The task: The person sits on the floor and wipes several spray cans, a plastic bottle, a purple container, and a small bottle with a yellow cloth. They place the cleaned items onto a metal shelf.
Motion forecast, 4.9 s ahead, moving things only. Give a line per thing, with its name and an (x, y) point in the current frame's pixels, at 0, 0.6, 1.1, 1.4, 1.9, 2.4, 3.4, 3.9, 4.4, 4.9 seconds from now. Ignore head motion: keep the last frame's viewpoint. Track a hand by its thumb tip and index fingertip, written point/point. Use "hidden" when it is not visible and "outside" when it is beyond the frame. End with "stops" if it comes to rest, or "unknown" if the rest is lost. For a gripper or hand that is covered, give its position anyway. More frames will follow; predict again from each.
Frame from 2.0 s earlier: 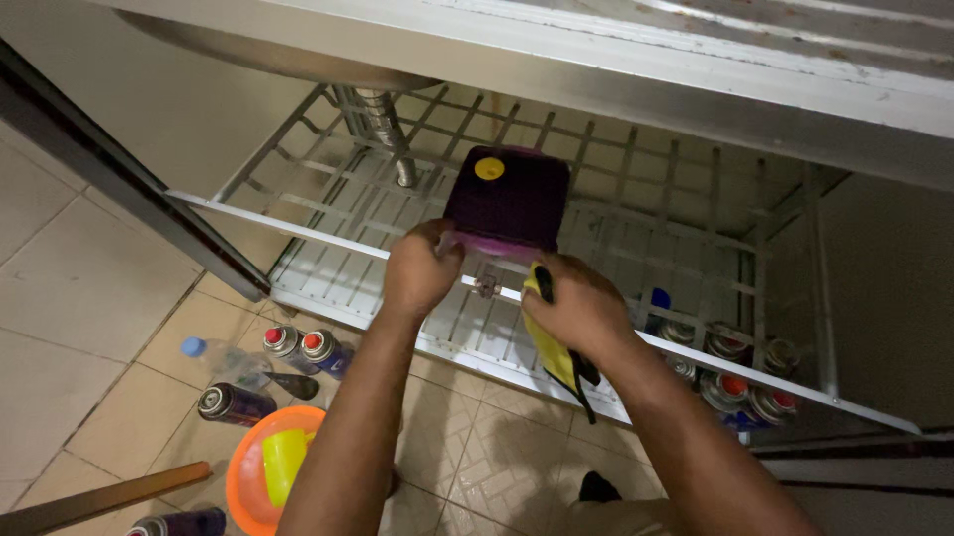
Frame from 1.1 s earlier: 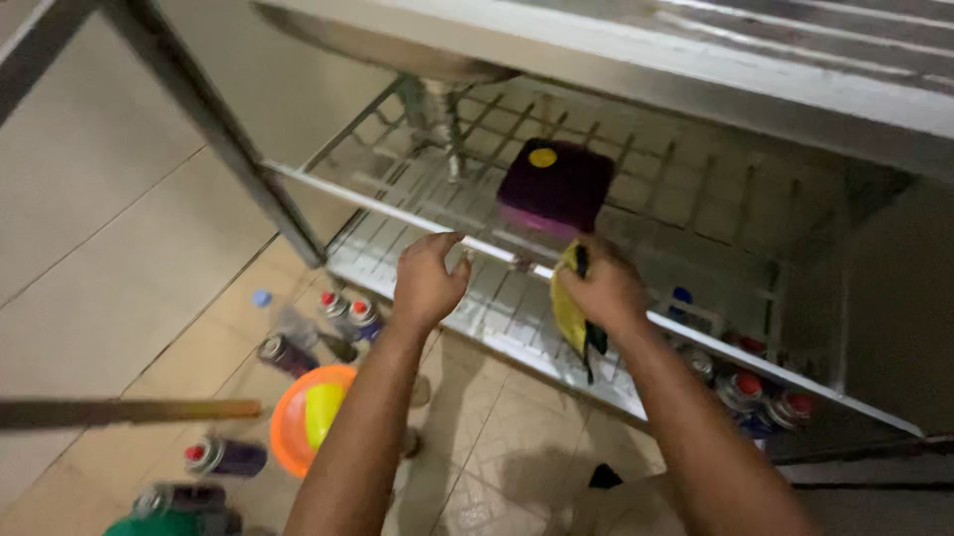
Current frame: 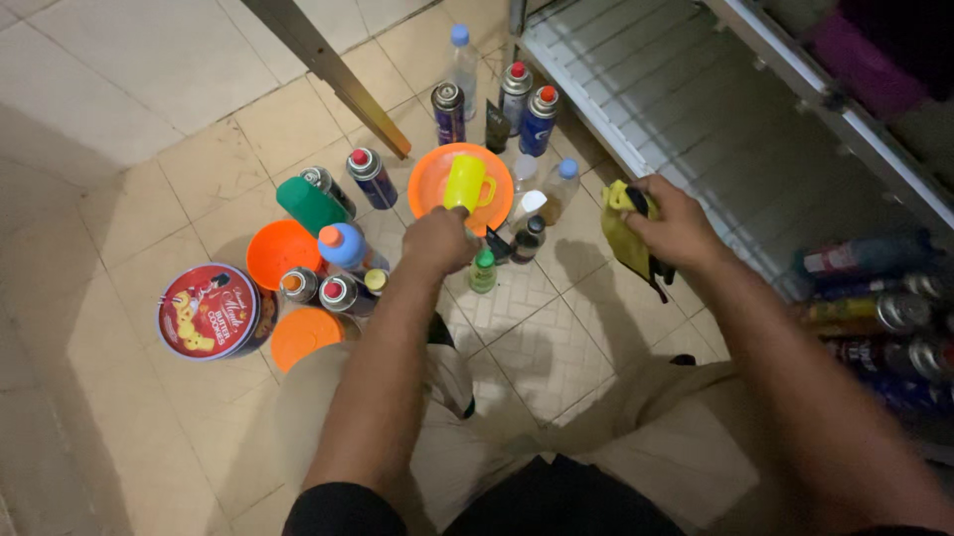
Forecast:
yellow cloth with black trim: (629, 234) (608, 253) (647, 260) (680, 257) (723, 232) (690, 189) (661, 230) (663, 220) (647, 200) (647, 212)
black-capped plastic bottle of dark liquid: (528, 240) (528, 240) (554, 236) (571, 233) (604, 228) (666, 195) (654, 205) (630, 198) (626, 183) (627, 185)
left hand: (477, 246)/(464, 218) (530, 252)/(520, 228) (544, 243)/(540, 237) (548, 244)/(543, 241) (615, 207)/(604, 190) (670, 159)/(653, 162) (683, 193)/(663, 182) (629, 134)/(622, 137) (636, 142)/(625, 144) (617, 129)/(606, 139)
right hand: (627, 219)/(633, 191) (609, 233)/(608, 212) (653, 251)/(649, 227) (686, 252)/(686, 232) (738, 217)/(754, 201) (682, 233)/(703, 187) (638, 249)/(675, 181) (670, 200)/(646, 191) (613, 239)/(674, 163) (620, 245)/(666, 173)

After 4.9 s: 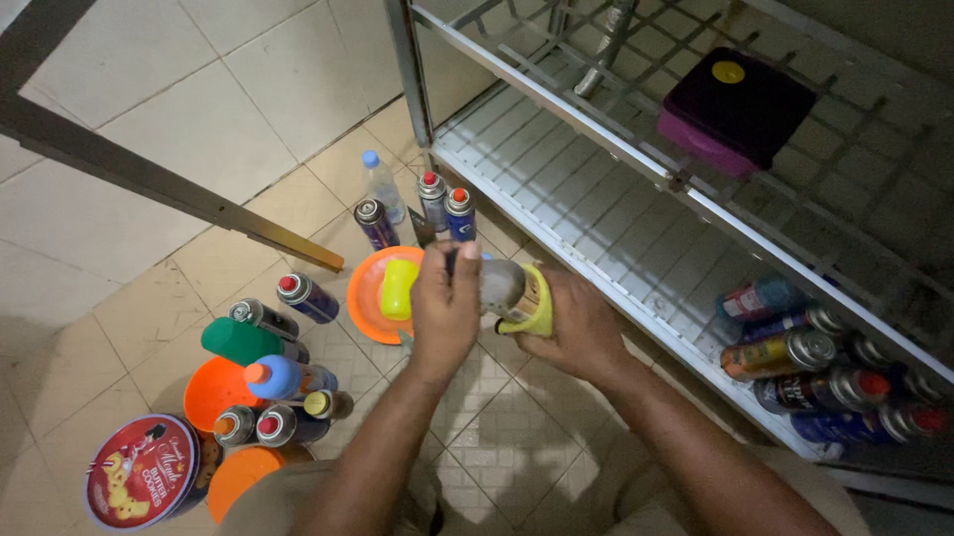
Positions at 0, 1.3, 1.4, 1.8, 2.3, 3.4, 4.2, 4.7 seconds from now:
yellow cloth with black trim: (532, 304) (518, 305) (513, 303) (531, 301) (544, 301) (542, 305) (584, 291) (560, 289)
black-capped plastic bottle of dark liquid: (502, 287) (490, 275) (486, 275) (467, 271) (496, 284) (526, 325) (546, 304) (519, 277)
left hand: (470, 249)/(470, 256) (504, 256)/(502, 251) (473, 244)/(473, 241) (414, 230)/(425, 232) (477, 251)/(473, 233) (543, 329)/(532, 305) (562, 346)/(540, 291) (529, 293)/(510, 255)
right hand: (517, 337)/(538, 267) (509, 323)/(527, 249) (513, 329)/(521, 252) (551, 273)/(531, 284) (549, 274)/(542, 280) (531, 290)/(552, 278) (594, 240)/(574, 255) (551, 281)/(524, 284)

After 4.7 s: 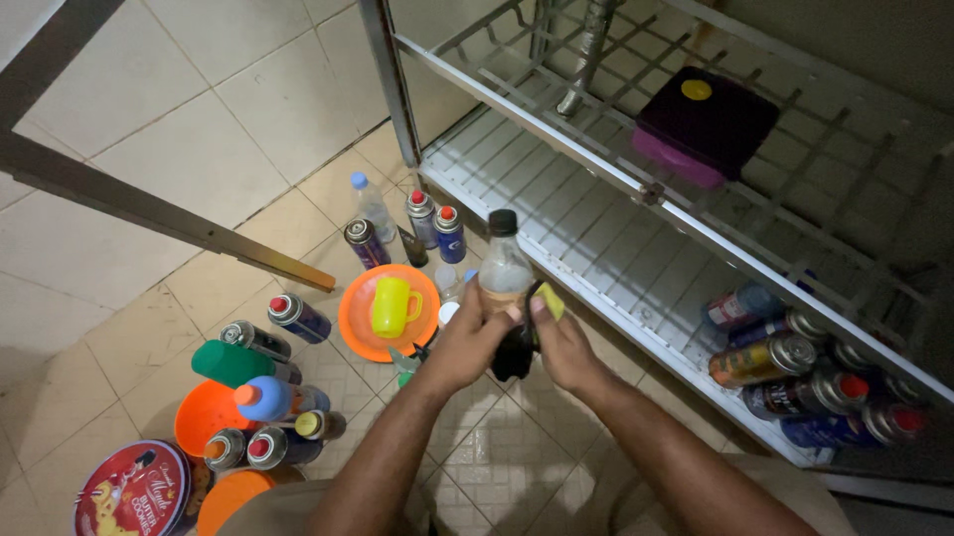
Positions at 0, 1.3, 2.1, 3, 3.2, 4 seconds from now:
yellow cloth with black trim: (547, 305) (563, 290) (605, 273) (574, 279) (558, 283) (561, 288)
black-capped plastic bottle of dark liquid: (507, 295) (530, 299) (504, 298) (526, 307) (532, 308) (539, 305)
left hand: (517, 310)/(498, 274) (539, 328)/(530, 271) (508, 298)/(504, 282) (524, 301)/(527, 286) (522, 305)/(534, 294) (549, 325)/(526, 265)
right hand: (539, 297)/(513, 301) (557, 280)/(551, 248) (635, 255)/(621, 222) (590, 258)/(582, 238) (564, 261)/(581, 232) (588, 266)/(556, 259)

